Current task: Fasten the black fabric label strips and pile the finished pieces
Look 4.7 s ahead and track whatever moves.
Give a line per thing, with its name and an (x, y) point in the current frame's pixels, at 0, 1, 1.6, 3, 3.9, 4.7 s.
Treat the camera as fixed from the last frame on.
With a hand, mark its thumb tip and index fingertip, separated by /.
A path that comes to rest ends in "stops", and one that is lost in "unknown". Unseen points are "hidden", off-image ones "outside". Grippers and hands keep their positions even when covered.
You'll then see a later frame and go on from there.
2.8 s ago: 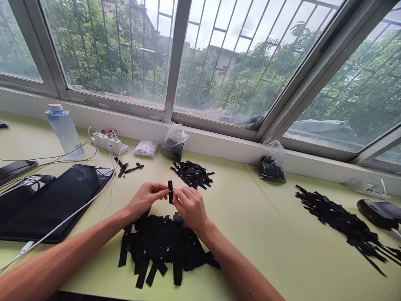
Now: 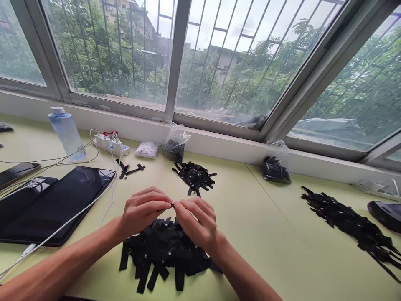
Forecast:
black fabric label strip: (172, 205) (167, 194) (160, 181) (151, 195) (167, 193) (166, 194)
left hand: (167, 207)/(173, 209) (167, 196)/(169, 194) (158, 177)/(157, 175) (159, 193)/(158, 187) (168, 193)/(166, 192) (163, 193)/(167, 189)
right hand: (180, 211)/(171, 207) (176, 201)/(168, 204) (171, 199)/(168, 200) (170, 198)/(170, 201) (171, 187)/(170, 192) (168, 189)/(168, 193)

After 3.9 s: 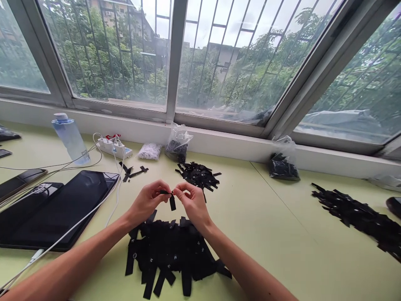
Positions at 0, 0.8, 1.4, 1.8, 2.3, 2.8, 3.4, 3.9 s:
black fabric label strip: (171, 196) (170, 197) (164, 196) (163, 198) (166, 195) (204, 179) hidden hidden
black fabric label strip: hidden hidden hidden hidden hidden hidden (187, 223) (180, 200)
left hand: (172, 195)/(170, 195) (167, 195)/(170, 191) (163, 193)/(169, 194) (164, 197)/(169, 198) (167, 195)/(169, 195) (170, 195)/(172, 196) (172, 197)/(175, 199) (170, 193)/(171, 197)
right hand: (174, 189)/(173, 194) (172, 191)/(172, 196) (170, 194)/(169, 193) (175, 198)/(169, 201) (175, 195)/(170, 197) (202, 177)/(200, 172) (186, 228)/(181, 227) (185, 202)/(186, 207)

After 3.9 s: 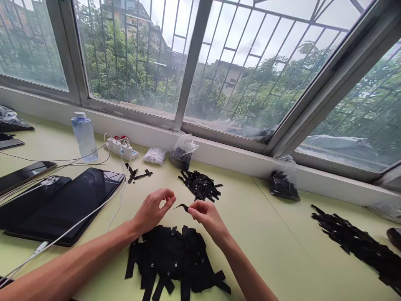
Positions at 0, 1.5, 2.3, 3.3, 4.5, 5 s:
black fabric label strip: (184, 207) (180, 203) (183, 203) (176, 205) (176, 203) (181, 202)
left hand: (175, 198)/(175, 203) (179, 209)/(183, 210) (181, 210)/(183, 219) (173, 206)/(174, 210) (177, 208)/(176, 211) (181, 205)/(183, 203)
right hand: (189, 209)/(189, 215) (187, 209)/(180, 207) (185, 216)/(178, 215) (189, 208)/(185, 202) (183, 206)/(181, 211) (185, 206)/(183, 205)

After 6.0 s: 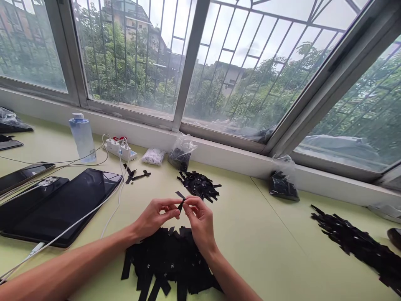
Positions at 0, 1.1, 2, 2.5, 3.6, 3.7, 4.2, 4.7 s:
black fabric label strip: (182, 201) (183, 199) (192, 204) (187, 213) (178, 222) (178, 221) (181, 222) (180, 218)
left hand: (181, 212)/(185, 201) (181, 214)/(185, 201) (170, 205)/(173, 202) (168, 205)/(168, 208) (179, 207)/(178, 206) (179, 209)/(179, 208) (180, 212)/(182, 212) (180, 213)/(183, 211)
right hand: (185, 204)/(184, 206) (184, 201)/(186, 200) (192, 203)/(192, 201) (186, 213)/(187, 212) (184, 215)/(176, 218) (184, 217)/(176, 220) (188, 214)/(180, 217) (187, 213)/(181, 212)

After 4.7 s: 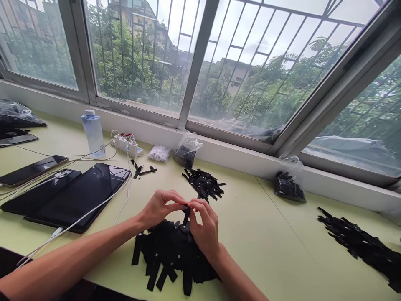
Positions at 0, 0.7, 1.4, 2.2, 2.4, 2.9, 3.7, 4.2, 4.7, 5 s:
black fabric label strip: hidden hidden hidden (190, 225) (192, 218) (188, 212) (188, 207) (186, 201) stops
left hand: (186, 208)/(189, 206) (184, 204)/(188, 201) (180, 203)/(185, 204) (186, 214)/(189, 220) (188, 218)/(189, 221) (187, 212)/(186, 216) (184, 206)/(183, 207) (185, 207)/(183, 212) (185, 206)/(184, 213) (185, 206)/(188, 208)
right hand: (193, 208)/(187, 207) (196, 205)/(189, 203) (200, 210)/(198, 214) (192, 221)/(186, 222) (194, 215)/(189, 216) (192, 202)/(190, 203) (189, 203)/(191, 211) (186, 205)/(185, 212) (187, 206)/(181, 209) (190, 206)/(182, 208)

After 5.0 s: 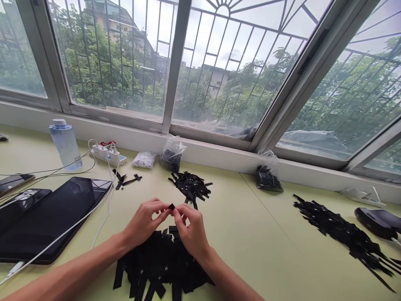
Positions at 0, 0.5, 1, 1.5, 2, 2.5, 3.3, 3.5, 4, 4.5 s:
left hand: (170, 212)/(174, 213) (170, 210)/(176, 210) (170, 210)/(177, 210) (171, 212)/(176, 211) (169, 212)/(172, 217) (168, 212)/(170, 219) (170, 208)/(170, 215) (167, 207)/(170, 212) (164, 204)/(167, 204) (165, 204)/(166, 208)
right hand: (175, 211)/(168, 215) (176, 213)/(168, 208) (178, 212)/(168, 207) (175, 211)/(171, 210) (174, 214)/(169, 212) (171, 215)/(169, 219) (175, 207)/(171, 209) (176, 207)/(173, 211) stops

